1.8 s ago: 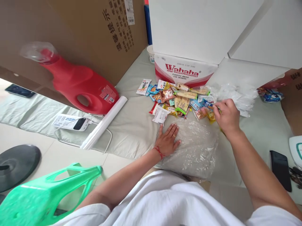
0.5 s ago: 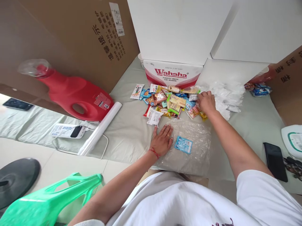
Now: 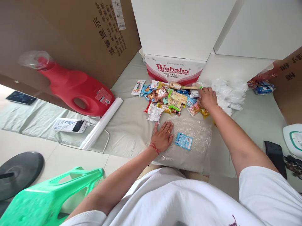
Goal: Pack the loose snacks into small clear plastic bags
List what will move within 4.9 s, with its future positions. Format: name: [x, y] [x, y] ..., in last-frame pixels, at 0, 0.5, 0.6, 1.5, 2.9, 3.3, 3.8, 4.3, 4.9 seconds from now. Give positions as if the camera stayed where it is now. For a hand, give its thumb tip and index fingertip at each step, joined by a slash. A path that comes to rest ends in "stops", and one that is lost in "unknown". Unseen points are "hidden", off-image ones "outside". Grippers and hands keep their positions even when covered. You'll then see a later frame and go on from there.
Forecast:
white snack packet: [195, 94] [197, 122] [189, 135] [183, 141] [185, 141] [186, 140] [182, 141] [178, 142] [177, 139]
clear plastic wrap sheet: [186, 144] [186, 144] [186, 144] [184, 144] [187, 149] [190, 149] [185, 148] [182, 145] [178, 140]
left hand: [173, 134]/[174, 124] [172, 134]/[175, 124] [172, 134]/[175, 124] [174, 137]/[172, 125] [179, 146]/[181, 142] [182, 146]/[184, 145] [180, 145]/[180, 147] [174, 157]/[175, 150] [164, 131]/[160, 129]
right hand: [200, 96]/[199, 92] [201, 127]/[200, 120] [194, 140]/[191, 132] [186, 121]/[188, 117] [187, 152]/[181, 153] [187, 165]/[183, 154] [185, 144]/[182, 142] [183, 138]/[179, 136] [182, 136]/[180, 137]

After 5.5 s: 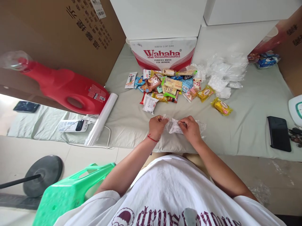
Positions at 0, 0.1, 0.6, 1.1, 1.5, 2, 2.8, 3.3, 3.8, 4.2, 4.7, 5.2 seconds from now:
blue cracker packet: hidden hidden hidden hidden hidden [195, 124] [220, 116] [257, 69] [256, 65] stops
white snack packet: [176, 127] [176, 127] [180, 126] [186, 129] [192, 124] hidden hidden hidden hidden hidden hidden hidden
clear plastic wrap sheet: [177, 127] [178, 127] [182, 127] [187, 129] [192, 126] [196, 125] [221, 116] [257, 70] [256, 66] stops
clear plastic wrap sheet: hidden hidden hidden hidden hidden hidden hidden hidden hidden hidden [193, 109] [179, 123]
left hand: [169, 119]/[164, 123] [173, 120]/[170, 124] [179, 125]/[176, 120] [184, 126]/[177, 120] [190, 128]/[191, 123] [191, 129]/[188, 124] [207, 119]/[205, 113] [158, 132]/[158, 127] [158, 134]/[158, 129] [158, 134]/[159, 129] [170, 121]/[171, 123] [177, 123]/[177, 125]
right hand: [180, 122]/[178, 124] [179, 122]/[178, 123] [187, 122]/[182, 121] [193, 132]/[193, 124] [194, 131]/[192, 131] [198, 127]/[194, 125] [219, 119]/[218, 115] [258, 73]/[262, 69] unknown

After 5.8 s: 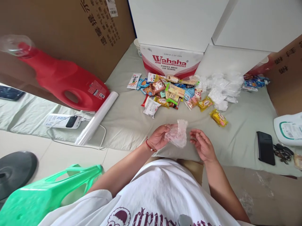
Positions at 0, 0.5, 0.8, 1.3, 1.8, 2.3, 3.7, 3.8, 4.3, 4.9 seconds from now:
clear plastic wrap sheet: [177, 134] [179, 137] [184, 144] [178, 139] [186, 136] [188, 134] [179, 134] [179, 133] [187, 137] [183, 138]
left hand: [171, 130]/[170, 131] [173, 129]/[174, 130] [182, 129]/[176, 130] [176, 122]/[170, 125] [184, 136]/[177, 131] [171, 122]/[168, 125] [161, 124]/[157, 125] [160, 122]/[156, 123] [186, 110]/[185, 104] [175, 129]/[177, 121]
right hand: [195, 134]/[192, 132] [193, 136]/[193, 135] [197, 136]/[198, 137] [181, 150]/[181, 142] [192, 134]/[189, 137] [207, 135]/[205, 136] [202, 127]/[201, 130] [202, 126]/[201, 128] [209, 158]/[205, 157] [206, 142]/[204, 143]

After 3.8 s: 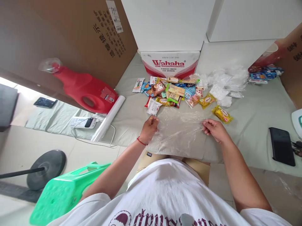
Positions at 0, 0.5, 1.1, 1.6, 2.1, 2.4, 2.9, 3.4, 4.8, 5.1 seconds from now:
clear plastic wrap sheet: [179, 131] [189, 134] [185, 136] stops
pale blue snack packet: [190, 92] [190, 92] [190, 92] [190, 92] [190, 92] [188, 92] [198, 98] [179, 131] stops
blue cracker packet: hidden hidden hidden hidden hidden hidden [187, 90] [187, 90] [193, 83] [187, 100]
left hand: [160, 119]/[157, 121] [186, 107]/[185, 102] [176, 126]/[178, 119] [176, 125]/[179, 116] [170, 126]/[168, 114] [170, 126]/[168, 114] unknown
right hand: [202, 122]/[203, 125] [210, 154]/[208, 154] [209, 140]/[207, 140] [194, 128]/[193, 120] [201, 110]/[201, 107] [187, 97]/[190, 88] [196, 105]/[198, 94] [191, 95]/[191, 94] [197, 83]/[195, 87] [185, 123]/[180, 119]

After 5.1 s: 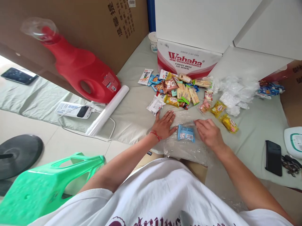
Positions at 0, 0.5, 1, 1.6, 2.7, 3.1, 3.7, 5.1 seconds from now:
clear plastic wrap sheet: [186, 138] [186, 138] [186, 134] [185, 134] [193, 138] [193, 138] [196, 138] [192, 139]
blue cracker packet: [201, 104] [186, 132] stops
left hand: [177, 127]/[176, 115] [174, 124]/[174, 115] [188, 111]/[192, 106] [172, 121]/[174, 116] [179, 124]/[173, 127] [183, 125]/[181, 128] [179, 111]/[175, 107] [184, 136]/[184, 136]
right hand: [197, 128]/[191, 123] [186, 139]/[181, 135] [191, 142]/[181, 134] [191, 144]/[181, 135] [188, 143]/[181, 135] [188, 144]/[182, 134] [188, 144]/[181, 135] [188, 148]/[184, 139]

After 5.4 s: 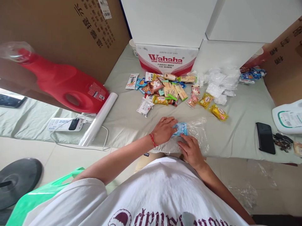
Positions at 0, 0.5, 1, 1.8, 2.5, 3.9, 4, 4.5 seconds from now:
clear plastic wrap sheet: [186, 134] [182, 133] [175, 131] [174, 131] [176, 132] [171, 131] stops
left hand: [175, 130]/[175, 133] [175, 136]/[180, 136] [168, 132]/[168, 129] [162, 126]/[158, 127] [175, 131]/[168, 133] [157, 120]/[153, 119] [165, 126]/[153, 118] [166, 142]/[166, 132]
right hand: [181, 147]/[177, 141] [182, 131]/[178, 129] [181, 127]/[178, 128] [180, 125]/[180, 128] stops

